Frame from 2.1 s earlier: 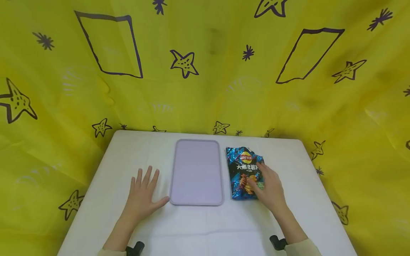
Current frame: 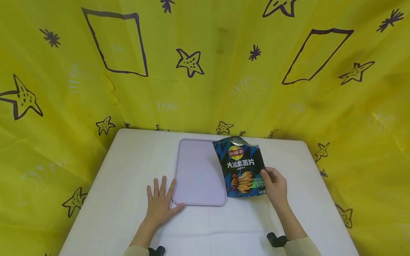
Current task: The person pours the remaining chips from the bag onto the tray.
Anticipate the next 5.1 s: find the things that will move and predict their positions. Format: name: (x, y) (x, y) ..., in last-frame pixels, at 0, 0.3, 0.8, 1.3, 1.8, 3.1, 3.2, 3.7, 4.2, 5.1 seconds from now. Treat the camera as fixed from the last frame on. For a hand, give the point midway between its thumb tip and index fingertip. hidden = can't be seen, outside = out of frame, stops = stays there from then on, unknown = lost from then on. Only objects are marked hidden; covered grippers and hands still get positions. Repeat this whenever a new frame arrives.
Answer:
blue Lay's chip bag: (241, 168) (236, 167) (229, 167) (222, 167) (220, 165) (225, 164) (226, 163) (227, 161) stops
right hand: (265, 170) (261, 170) (253, 163) (245, 160) (238, 156) (226, 152) (226, 151) (223, 148) (222, 146) (220, 145)

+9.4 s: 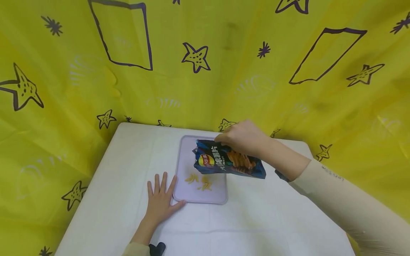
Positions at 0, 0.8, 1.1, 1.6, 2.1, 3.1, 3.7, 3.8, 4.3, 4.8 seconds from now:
right hand: (223, 142) (222, 143) (222, 147) (223, 147) (222, 146) (224, 145) (224, 144) (224, 144) (223, 144) (245, 146)

